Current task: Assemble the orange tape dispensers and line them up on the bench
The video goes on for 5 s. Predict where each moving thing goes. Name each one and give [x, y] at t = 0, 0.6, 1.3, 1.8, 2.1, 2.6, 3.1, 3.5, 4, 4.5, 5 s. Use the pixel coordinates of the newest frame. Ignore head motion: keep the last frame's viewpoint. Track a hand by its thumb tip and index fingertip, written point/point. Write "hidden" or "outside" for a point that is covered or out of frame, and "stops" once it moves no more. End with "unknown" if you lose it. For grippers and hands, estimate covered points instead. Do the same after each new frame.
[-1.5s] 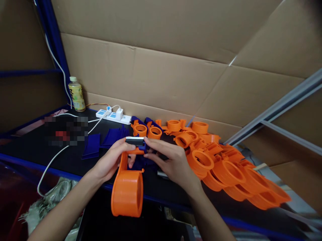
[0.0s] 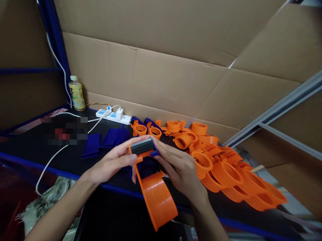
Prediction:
orange tape dispenser: [152, 187] [140, 172] [108, 147] [109, 147] [114, 149] [120, 146] [135, 152] [134, 152] [138, 154] stops
blue plastic guard plate: hidden hidden hidden hidden hidden [144, 131] [143, 133] [137, 131] [142, 134] [140, 134] [139, 135]
small blue end cap: [154, 152] [145, 146] [111, 128] [94, 118] [98, 120] [109, 121] [123, 126] [121, 128] [125, 132] [124, 130] [121, 130]
left hand: [138, 156]/[147, 138] [137, 160]/[137, 136] [82, 118]/[111, 113] [89, 113]/[115, 115] [92, 114]/[118, 115] [106, 117]/[123, 121] [122, 127]/[125, 124] [125, 130]/[123, 127] [126, 135]/[123, 131] [126, 133]/[125, 131] [125, 132]/[124, 130]
right hand: [157, 155]/[151, 137] [140, 181]/[141, 176] [133, 135]/[128, 141] [134, 139]/[138, 137] [137, 141]/[138, 136] [147, 128]/[147, 120] [143, 137]/[138, 130] [144, 139]/[139, 135] [145, 141]/[142, 136] [148, 142]/[141, 136] [148, 143]/[141, 137]

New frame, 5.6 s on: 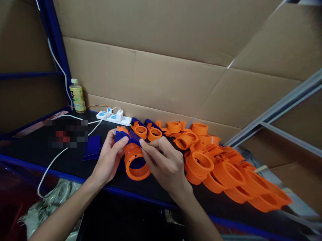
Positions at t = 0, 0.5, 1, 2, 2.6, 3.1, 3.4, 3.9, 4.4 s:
orange tape dispenser: [135, 158] [135, 160] [133, 163] [140, 124] stops
orange tape dispenser: [173, 127] [173, 127] [173, 127] [173, 127] [173, 127] [164, 129] [157, 130] [140, 134] [133, 166]
blue plastic guard plate: [136, 139] [149, 169] [148, 172] [143, 115] stops
small blue end cap: [121, 137] [126, 164] [127, 181] [135, 112] stops
left hand: [127, 137]/[124, 133] [137, 172]/[136, 137] [135, 193]/[141, 147] [118, 133]/[121, 120] [127, 137]/[133, 132] [129, 138]/[135, 134] [130, 139]/[137, 136] [129, 135]/[134, 126] [136, 141]/[138, 137]
right hand: [145, 147]/[139, 140] [146, 151]/[144, 145] [145, 159]/[148, 157] [144, 117]/[143, 115] [143, 119]/[143, 114] unknown

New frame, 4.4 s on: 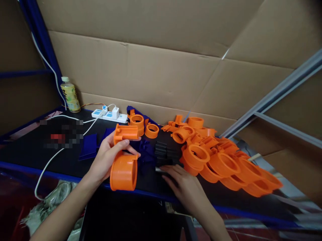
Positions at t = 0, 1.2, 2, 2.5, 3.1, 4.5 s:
orange tape dispenser: [125, 161] [131, 172] [138, 176] [137, 178] [136, 169] [144, 179]
serrated metal blade: hidden [169, 164] [155, 147] [154, 146] [142, 136] [147, 141]
left hand: [132, 137]/[134, 133] [141, 143]/[144, 141] [150, 150]/[150, 148] [153, 155]/[152, 151] [142, 140]/[142, 140] [150, 149]/[149, 146]
right hand: [167, 172]/[160, 169] [175, 167]/[169, 164] [161, 148]/[157, 147] [161, 149]/[157, 146] [175, 151]/[171, 148] [160, 151]/[157, 145]

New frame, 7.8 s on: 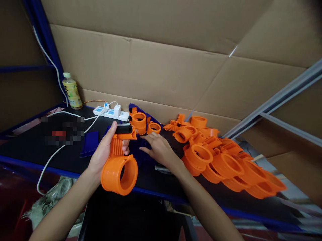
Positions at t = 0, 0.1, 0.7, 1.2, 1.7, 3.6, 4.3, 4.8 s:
orange tape dispenser: [119, 165] [121, 164] [130, 172] [125, 175] [128, 174] [87, 150] [78, 158] [114, 164]
serrated metal blade: [124, 124] [123, 122] [130, 130] [132, 131] [134, 133] [67, 107] hidden hidden
black roller: [124, 129] [124, 127] [134, 134] [135, 134] [137, 137] [71, 113] [85, 118] hidden
small blue end cap: hidden hidden [152, 138] [149, 139] [145, 139] [87, 114] hidden hidden
left hand: [118, 121]/[130, 133] [119, 121]/[129, 131] [133, 132]/[138, 136] [132, 130]/[141, 137] [136, 133]/[140, 137] [52, 110]/[82, 107] [65, 108]/[93, 109] [112, 123]/[119, 120]
right hand: [142, 146]/[141, 138] [143, 144]/[144, 137] [151, 134]/[145, 132] [145, 148]/[142, 129] [147, 146]/[145, 132] [139, 140]/[138, 136] [138, 139]/[138, 129] [151, 124]/[148, 119]

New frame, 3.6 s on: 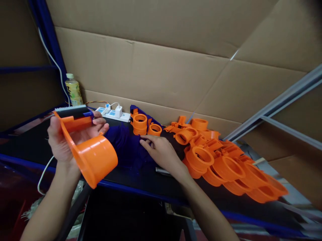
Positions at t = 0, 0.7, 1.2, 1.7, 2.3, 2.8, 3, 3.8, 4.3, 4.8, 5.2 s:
orange tape dispenser: [89, 151] [80, 158] [115, 165] [130, 153] [129, 145] [134, 150] [134, 150] [140, 161] [138, 175] [138, 184] [139, 191]
blue plastic guard plate: hidden hidden [148, 132] [148, 136] [134, 142] [140, 143] [141, 143] [154, 165] [151, 178] [150, 187] [155, 182]
serrated metal blade: [70, 108] hidden hidden hidden [117, 124] [115, 129] [117, 129] [130, 158] [129, 172] [129, 182] [131, 191]
black roller: [74, 113] [87, 118] hidden hidden hidden hidden hidden hidden hidden hidden hidden
small blue end cap: [90, 114] hidden hidden [103, 130] [117, 138] [122, 141] [123, 142] [132, 179] [128, 196] [124, 209] [125, 218]
left hand: [56, 110]/[85, 108] [69, 108]/[95, 110] [113, 124]/[121, 121] [117, 127]/[122, 112] [112, 125]/[118, 113] [118, 130]/[120, 119] [119, 131]/[120, 120] [141, 188]/[129, 144] [132, 207]/[127, 159] [129, 235]/[129, 177] outside/[122, 191]
right hand: [140, 141]/[139, 137] [139, 140]/[139, 130] [152, 125]/[149, 120] [145, 138]/[144, 131] [132, 152]/[127, 137] [138, 150]/[134, 135] [138, 151]/[134, 135] [152, 158]/[157, 147] [153, 164]/[158, 161] [153, 172]/[158, 168] [155, 177]/[159, 172]

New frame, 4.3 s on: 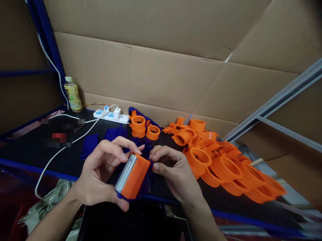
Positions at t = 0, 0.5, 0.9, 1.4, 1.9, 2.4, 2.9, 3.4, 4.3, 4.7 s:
orange tape dispenser: [137, 120] [137, 120] [137, 120] [137, 120] [137, 120] [137, 120] [137, 120] [137, 120] [130, 119] [130, 120]
orange tape dispenser: [134, 176] [134, 186] [135, 192] [140, 156] [175, 114] [146, 133] [168, 123] [165, 130] [160, 131] [159, 132]
orange tape dispenser: [152, 131] [152, 131] [152, 131] [152, 131] [152, 131] [152, 131] [152, 131] [152, 131] [145, 130] [144, 130]
blue plastic guard plate: [147, 179] [146, 188] [151, 183] [144, 145] [178, 125] [149, 121] [171, 115] [163, 122] stops
serrated metal blade: [125, 173] [125, 183] [126, 192] [119, 137] [127, 123] [133, 113] hidden hidden hidden hidden
small blue end cap: [123, 197] [120, 209] [120, 218] [127, 146] [158, 106] [138, 111] [161, 111] [154, 122] stops
left hand: [127, 207]/[123, 160] [125, 236]/[125, 178] outside/[118, 192] [125, 137]/[116, 123] [135, 140]/[139, 129] [136, 137]/[149, 130] [147, 146]/[158, 148] [149, 149]/[162, 155] [133, 137]/[135, 126] [131, 138]/[134, 125]
right hand: [149, 166]/[155, 162] [149, 173]/[154, 169] [152, 178]/[155, 173] [153, 160]/[146, 142] [174, 112]/[172, 111] [151, 125]/[148, 120] [171, 118]/[167, 114] [165, 127]/[165, 123] [161, 126]/[162, 123] [160, 129]/[162, 126]

